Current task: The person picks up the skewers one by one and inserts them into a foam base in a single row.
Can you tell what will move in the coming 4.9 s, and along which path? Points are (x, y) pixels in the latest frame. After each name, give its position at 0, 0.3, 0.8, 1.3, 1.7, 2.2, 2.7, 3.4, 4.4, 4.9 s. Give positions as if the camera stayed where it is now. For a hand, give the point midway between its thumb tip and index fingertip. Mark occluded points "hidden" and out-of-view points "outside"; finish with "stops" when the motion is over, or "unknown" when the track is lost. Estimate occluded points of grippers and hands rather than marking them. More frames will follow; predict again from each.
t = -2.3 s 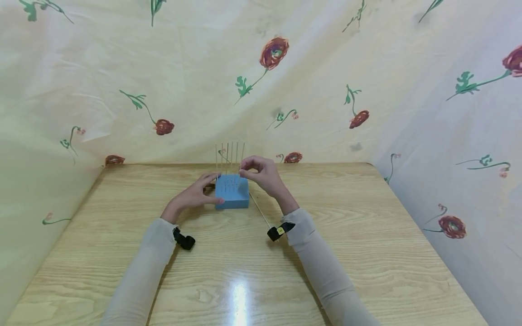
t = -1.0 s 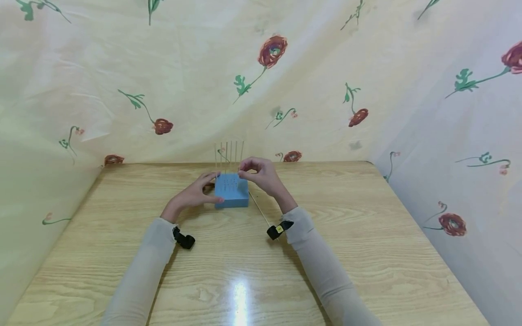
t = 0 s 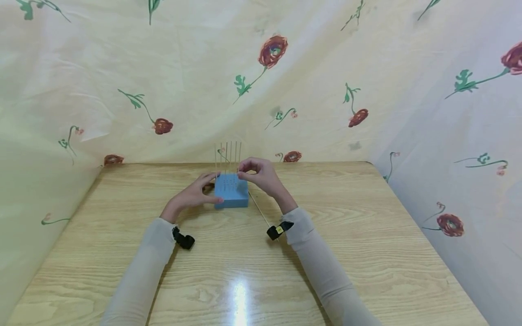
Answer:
thin wooden skewer: (262, 214) (262, 214) (262, 214) (262, 214) (262, 214) (262, 214) (263, 215) (269, 210) (276, 202) (277, 203)
right hand: (246, 172) (247, 172) (251, 170) (258, 179) (264, 191) (264, 201) (264, 204) (266, 204) (281, 203) (282, 203)

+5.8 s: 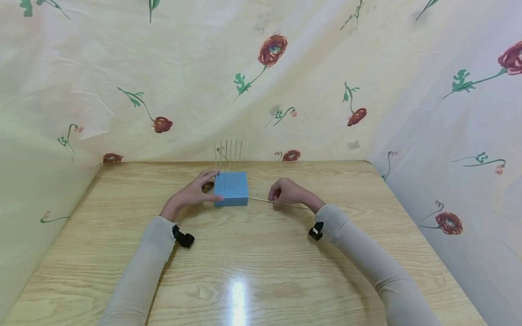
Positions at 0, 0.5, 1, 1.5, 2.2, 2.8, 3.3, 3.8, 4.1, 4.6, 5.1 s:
thin wooden skewer: (277, 203) (277, 202) (276, 200) (273, 193) (265, 174) (262, 167) (259, 161) (256, 159) (255, 159) (252, 157) (251, 156)
right hand: (281, 204) (281, 203) (282, 199) (278, 189) (272, 173) (268, 162) (265, 161) (264, 160) (263, 159) (259, 160) (257, 159)

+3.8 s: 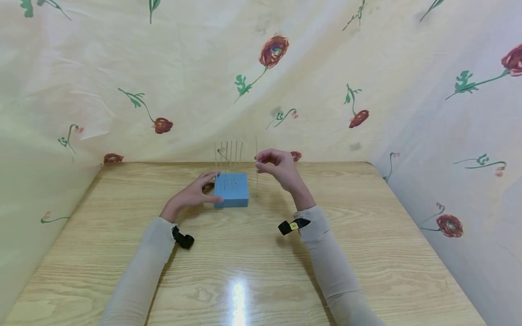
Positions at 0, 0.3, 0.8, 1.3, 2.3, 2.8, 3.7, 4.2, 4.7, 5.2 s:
thin wooden skewer: (257, 161) (256, 160) (252, 158) (252, 158) (250, 158) stops
right hand: (265, 162) (263, 161) (259, 162) (257, 161) (255, 164) stops

